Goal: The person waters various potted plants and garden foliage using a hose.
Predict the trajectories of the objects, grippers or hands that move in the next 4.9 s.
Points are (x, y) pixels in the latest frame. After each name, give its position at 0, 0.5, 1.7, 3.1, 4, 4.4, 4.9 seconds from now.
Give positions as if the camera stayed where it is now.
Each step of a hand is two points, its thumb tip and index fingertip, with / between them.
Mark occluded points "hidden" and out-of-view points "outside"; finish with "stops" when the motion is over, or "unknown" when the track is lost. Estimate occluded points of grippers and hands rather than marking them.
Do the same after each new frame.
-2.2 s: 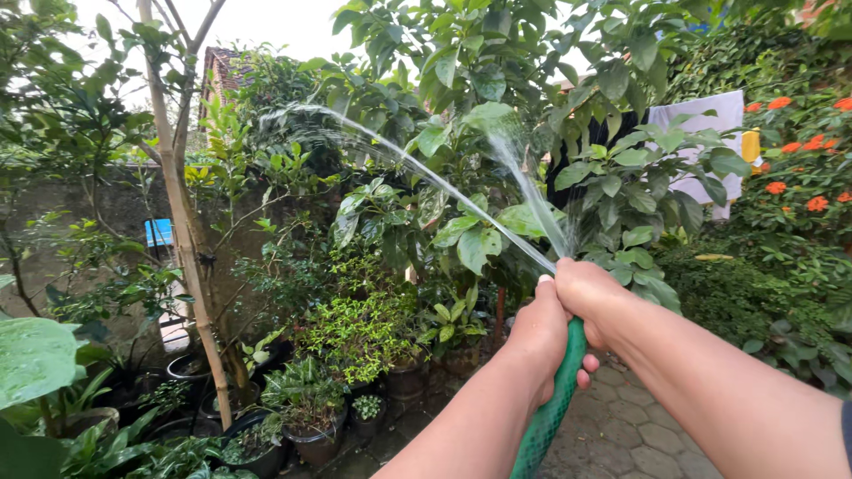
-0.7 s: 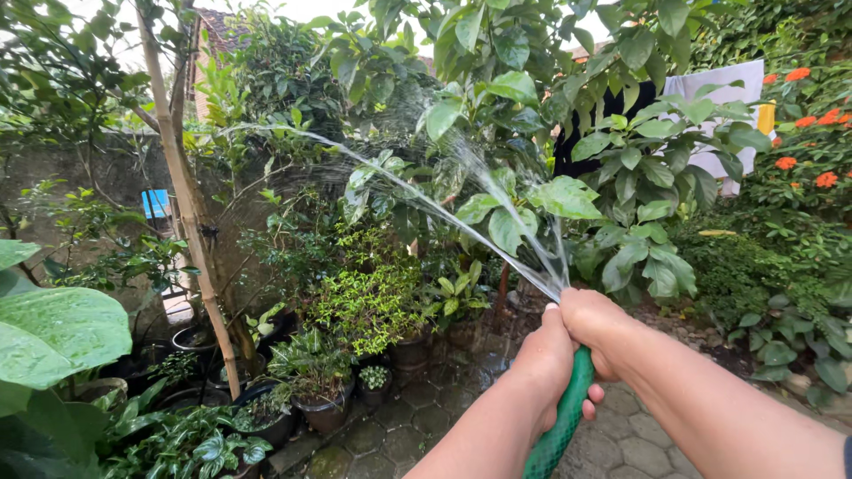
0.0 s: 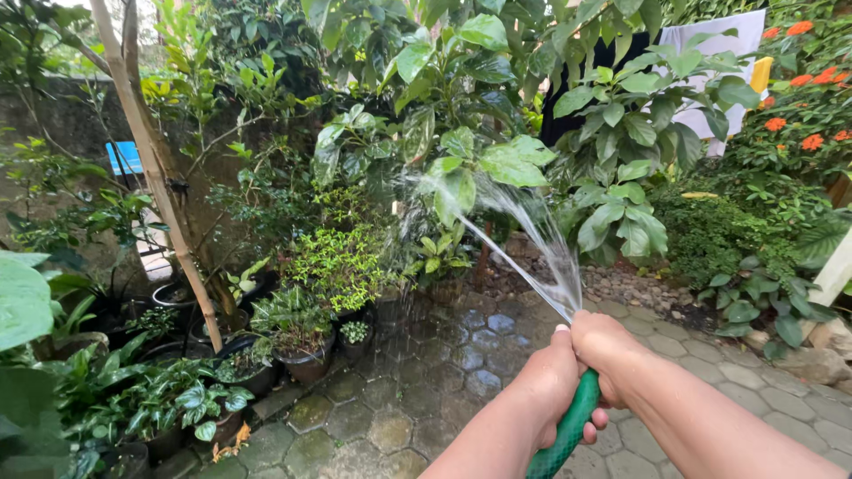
green garden hose: (572, 423) outside outside (616, 344) (605, 331) (607, 331) (627, 282)
left hand: (564, 329)/(607, 380) (613, 384)/(660, 439) (625, 410)/(651, 440) (614, 297)/(632, 311) (604, 285)/(618, 299) (596, 280)/(619, 302) (607, 276)/(598, 314)
right hand: (577, 323)/(566, 346) (618, 381)/(615, 405) (615, 391)/(607, 414) (596, 286)/(597, 304) (593, 273)/(591, 288) (595, 266)/(595, 283) (630, 238)/(629, 244)

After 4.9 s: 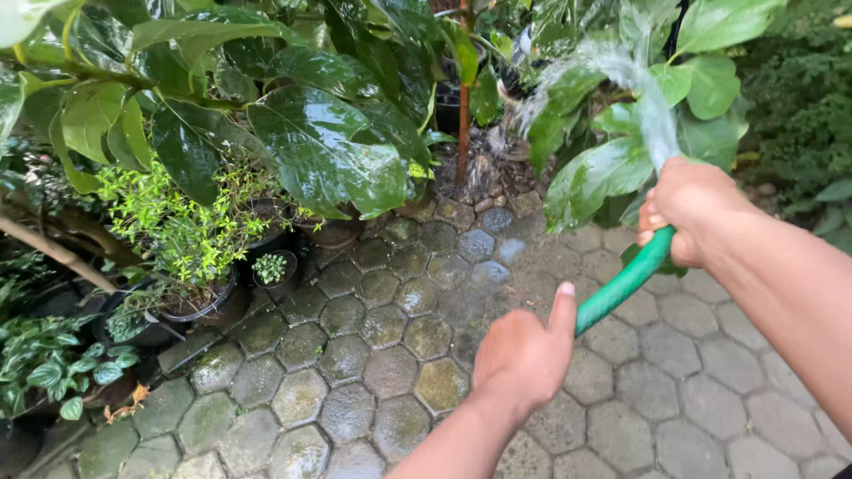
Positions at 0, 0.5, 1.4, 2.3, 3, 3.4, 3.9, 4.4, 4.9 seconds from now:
green garden hose: (620, 286) outside outside outside outside outside outside (830, 193) (814, 183)
left hand: (567, 290)/(541, 350) outside/(817, 336) outside outside outside outside (847, 127)/outside (804, 159)/(847, 185) (787, 157)/(821, 184)
right hand: (664, 171)/(657, 185) outside outside outside outside (835, 150)/outside (825, 122)/(816, 150) (788, 152)/(777, 179) (776, 147)/(773, 169)

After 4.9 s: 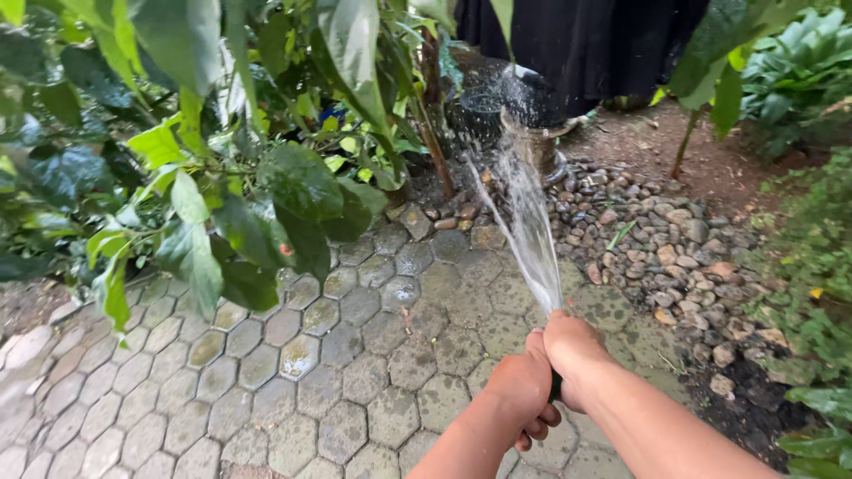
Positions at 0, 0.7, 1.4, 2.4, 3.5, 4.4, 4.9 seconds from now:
green garden hose: (554, 386) (521, 387) outside outside outside outside outside
left hand: (538, 331)/(554, 392) (497, 334)/(517, 388) outside outside outside outside outside
right hand: (558, 312)/(540, 339) (517, 315)/(501, 340) (668, 476)/outside outside outside outside outside

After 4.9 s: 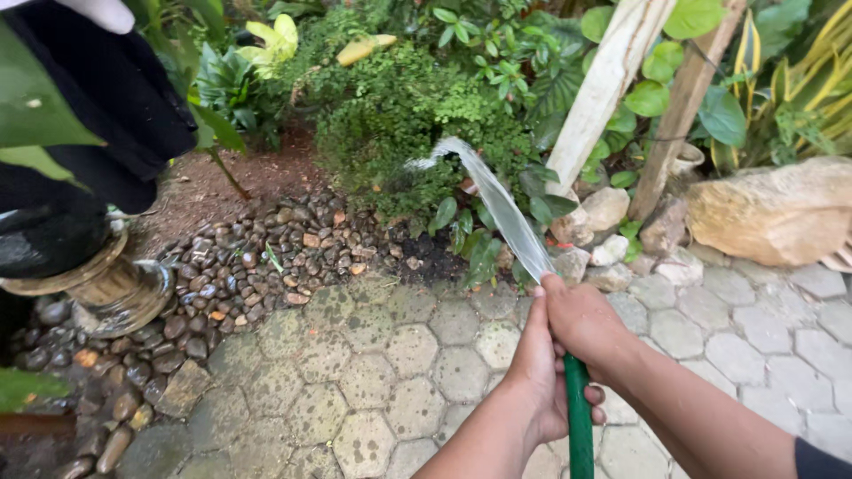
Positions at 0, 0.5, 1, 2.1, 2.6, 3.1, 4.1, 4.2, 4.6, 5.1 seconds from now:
green garden hose: (579, 415) outside outside (633, 345) (701, 336) (816, 452) outside outside outside hidden
left hand: (535, 286)/(585, 349) (573, 306)/(669, 394) (686, 347)/(762, 457) (584, 242)/(628, 270) (673, 219)/(699, 255) (810, 276)/(835, 301) unknown
right hand: (546, 273)/(545, 330) (597, 295)/(598, 350) (701, 327)/(688, 394) (656, 390)/(631, 437) (718, 365)/(676, 408) outside outside outside outside outside

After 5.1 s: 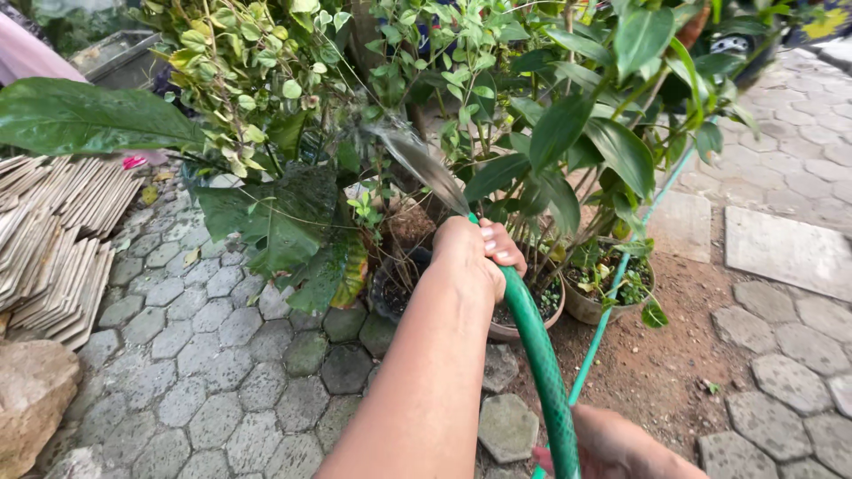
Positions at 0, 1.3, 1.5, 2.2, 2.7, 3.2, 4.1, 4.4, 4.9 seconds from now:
green garden hose: (541, 353) (759, 460) outside (772, 372) (675, 345) (544, 351) outside outside (693, 360)
left hand: (476, 224)/(485, 222) (610, 269)/(616, 274) (609, 247)/(627, 259) (691, 189)/(674, 199) (664, 168)/(678, 204) (618, 256)/(604, 234) (636, 251)/(578, 256) (743, 256)/(688, 279) (744, 298)/(718, 321)
right hand: (559, 406)/(547, 418) outside outside outside (709, 235)/(699, 175) (680, 263)/(644, 276) outside outside (662, 364)/(686, 400)

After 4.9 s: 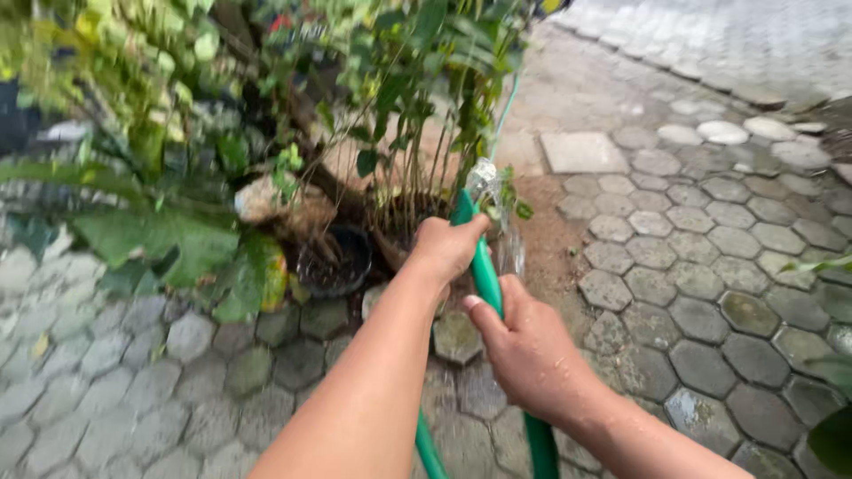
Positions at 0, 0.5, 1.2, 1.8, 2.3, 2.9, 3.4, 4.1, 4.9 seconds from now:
green garden hose: (487, 282) (478, 345) (318, 462) (387, 319) (739, 351) outside outside (588, 378) (515, 270)
left hand: (491, 222)/(487, 246) (505, 185)/(484, 203) (280, 293)/(274, 308) outside (333, 211)/(332, 255) (509, 240)/(494, 281) (536, 276)/(520, 313) (512, 194)/(513, 216) (527, 243)/(531, 275)
right hand: (472, 299)/(497, 314) (586, 212)/(554, 247) (329, 235)/(355, 272) (295, 256)/(293, 272) (669, 208)/(684, 232) (826, 307)/(821, 325) outside (806, 396)/(838, 375) (532, 173)/(517, 199)

